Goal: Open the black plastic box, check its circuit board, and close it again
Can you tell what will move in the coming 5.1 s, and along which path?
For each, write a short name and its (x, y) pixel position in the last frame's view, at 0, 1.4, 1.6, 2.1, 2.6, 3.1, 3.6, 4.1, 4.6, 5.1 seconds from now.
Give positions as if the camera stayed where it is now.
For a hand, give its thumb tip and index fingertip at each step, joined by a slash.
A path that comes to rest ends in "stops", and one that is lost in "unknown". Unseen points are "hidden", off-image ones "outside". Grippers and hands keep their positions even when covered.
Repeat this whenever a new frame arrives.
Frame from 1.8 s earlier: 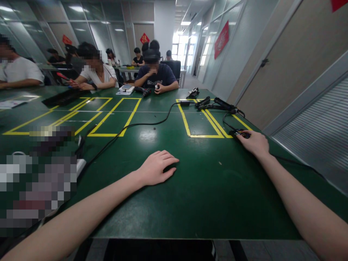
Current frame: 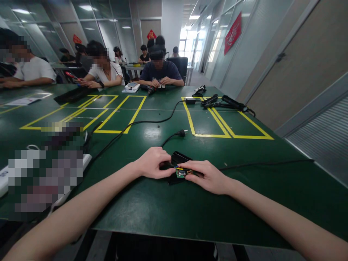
circuit board with black power cord: (181, 173) (184, 161) (185, 163) (183, 165) (181, 161) (182, 157) (183, 169) (181, 167) (181, 162) (181, 162)
black plastic box base: (176, 180) (176, 180) (176, 180) (176, 180) (176, 180) (176, 180) (176, 180) (176, 180) (181, 167) (182, 167)
left hand: (175, 170)/(167, 169) (175, 162)/(175, 154) (174, 162)/(172, 160) (172, 164)/(166, 167) (171, 161)/(166, 163) (172, 156)/(166, 159) (167, 167)/(163, 169) (166, 168)/(161, 170) (168, 162)/(166, 164) (170, 156)/(176, 149)
right hand: (184, 176)/(175, 169) (184, 165)/(178, 156) (183, 171)/(177, 157) (187, 173)/(182, 157) (187, 169)/(182, 158) (192, 158)/(193, 158) (193, 165)/(194, 170) (191, 165)/(191, 169) (192, 157)/(193, 164) (191, 157)/(188, 143)

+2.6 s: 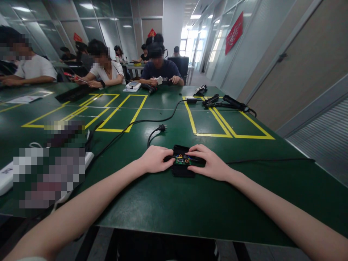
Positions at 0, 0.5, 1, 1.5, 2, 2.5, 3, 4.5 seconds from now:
circuit board with black power cord: (182, 160) (183, 156) (184, 168) (183, 166) (183, 161) (183, 161) (183, 161) hidden
black plastic box lid: (181, 149) (181, 149) (181, 149) (181, 149) (181, 149) (181, 149) (185, 150) (185, 160)
left hand: (173, 159)/(167, 162) (173, 155)/(167, 158) (169, 166)/(165, 168) (167, 166)/(163, 169) (170, 161)/(167, 163) (172, 155)/(178, 148) (174, 155)/(176, 156) (172, 148)/(174, 154)
right hand: (188, 168)/(184, 158) (194, 157)/(195, 157) (195, 164)/(196, 169) (193, 164)/(193, 168) (194, 156)/(194, 163) (193, 156)/(189, 142) (193, 156)/(192, 157) (196, 157)/(189, 158)

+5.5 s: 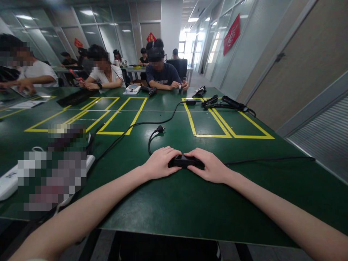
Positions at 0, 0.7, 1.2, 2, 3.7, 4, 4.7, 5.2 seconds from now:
circuit board with black power cord: hidden hidden hidden hidden hidden (253, 135) (233, 134) (203, 142)
black plastic box lid: (183, 159) (186, 162) (184, 162) (212, 131) hidden hidden hidden (177, 147)
black plastic box base: (183, 165) (186, 167) (184, 167) (211, 135) hidden hidden hidden (175, 155)
left hand: (179, 167)/(180, 157) (186, 169)/(182, 161) (185, 172)/(174, 165) (177, 162)/(184, 158) (179, 167)/(179, 169) (180, 167)/(179, 170) (180, 167)/(179, 170) (175, 161)/(177, 153)
right hand: (188, 166)/(184, 159) (187, 169)/(183, 160) (185, 171)/(186, 163) (208, 139)/(208, 131) unknown

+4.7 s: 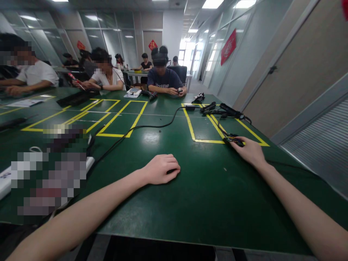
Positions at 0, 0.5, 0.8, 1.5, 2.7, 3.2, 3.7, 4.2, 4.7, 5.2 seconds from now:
circuit board with black power cord: (231, 140) (202, 147) (202, 147) (200, 150) (182, 168) (181, 164) (184, 168) (183, 165) stops
black plastic box lid: hidden (176, 151) (183, 168) (181, 157) stops
black plastic box base: hidden (175, 159) (176, 181) (184, 173) (180, 179) stops
left hand: (179, 171)/(178, 175) (175, 165)/(176, 157) (182, 182)/(171, 175) (181, 185)/(180, 172) (177, 171)/(171, 170) (169, 165)/(166, 166) (176, 174)/(174, 171) (178, 171)/(177, 163) (176, 169)/(176, 164) (174, 169)/(176, 164)
right hand: (228, 141)/(229, 140) (205, 150)/(200, 144) (204, 151)/(200, 145) (202, 153)/(197, 148) (186, 171)/(178, 163) (193, 164)/(187, 164) (195, 164)/(187, 163) (193, 166)/(187, 162) (194, 167)/(188, 162) (191, 165)/(186, 164)

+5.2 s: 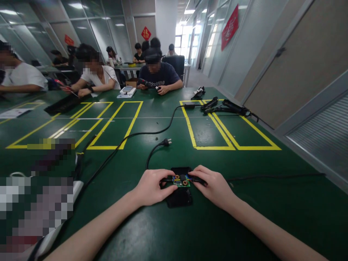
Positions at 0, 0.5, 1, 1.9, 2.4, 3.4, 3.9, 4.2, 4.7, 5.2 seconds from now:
circuit board with black power cord: (181, 181) (182, 182) (180, 179) (181, 180) (181, 176) (182, 181) (183, 180) (182, 177) (188, 192) (183, 184)
black plastic box base: (179, 199) (179, 199) (179, 199) (179, 199) (179, 199) (179, 199) (179, 199) (179, 199) (190, 205) (183, 189)
left hand: (174, 187)/(176, 179) (177, 188)/(177, 177) (174, 185)/(174, 178) (171, 181)/(175, 175) (167, 181)/(172, 171) (171, 184)/(176, 172) (171, 184)/(178, 174) (171, 178)/(173, 174) (189, 226)/(176, 190) (176, 191)/(173, 181)
right hand: (193, 179)/(187, 177) (195, 182)/(187, 175) (191, 195)/(184, 171) (192, 199)/(193, 199) (190, 200)/(190, 192) (195, 190)/(186, 172) (194, 185)/(187, 176) (196, 179)/(189, 171) (202, 183)/(200, 191) (197, 182)/(197, 188)

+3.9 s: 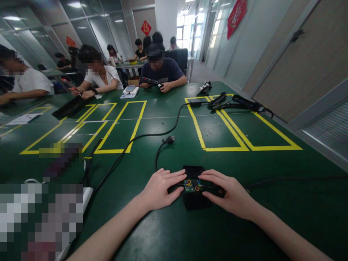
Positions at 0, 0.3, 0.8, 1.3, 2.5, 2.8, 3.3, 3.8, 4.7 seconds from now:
circuit board with black power cord: (193, 186) (192, 182) (199, 199) (194, 190) (194, 192) (194, 192) (194, 192) hidden hidden
black plastic box lid: (193, 170) (193, 170) (193, 170) (193, 170) (192, 174) (193, 179) (194, 178) (195, 191) (195, 187)
black plastic box base: (196, 201) (196, 201) (202, 211) (194, 194) (195, 197) (195, 197) (195, 197) (195, 197) (195, 194)
left hand: (180, 188)/(188, 178) (180, 183)/(182, 178) (202, 234)/(186, 195) (186, 197)/(183, 186) (181, 182)/(188, 172) (181, 176)/(181, 173) (181, 169)/(186, 172) (188, 184)/(189, 183) (195, 197)/(195, 182)
right hand: (206, 190)/(197, 180) (208, 184)/(200, 175) (215, 191)/(212, 197) (209, 187)/(209, 193) (205, 181)/(196, 178) (203, 181)/(199, 176) (204, 180)/(195, 174) (202, 193)/(195, 190) (199, 196)/(192, 186)

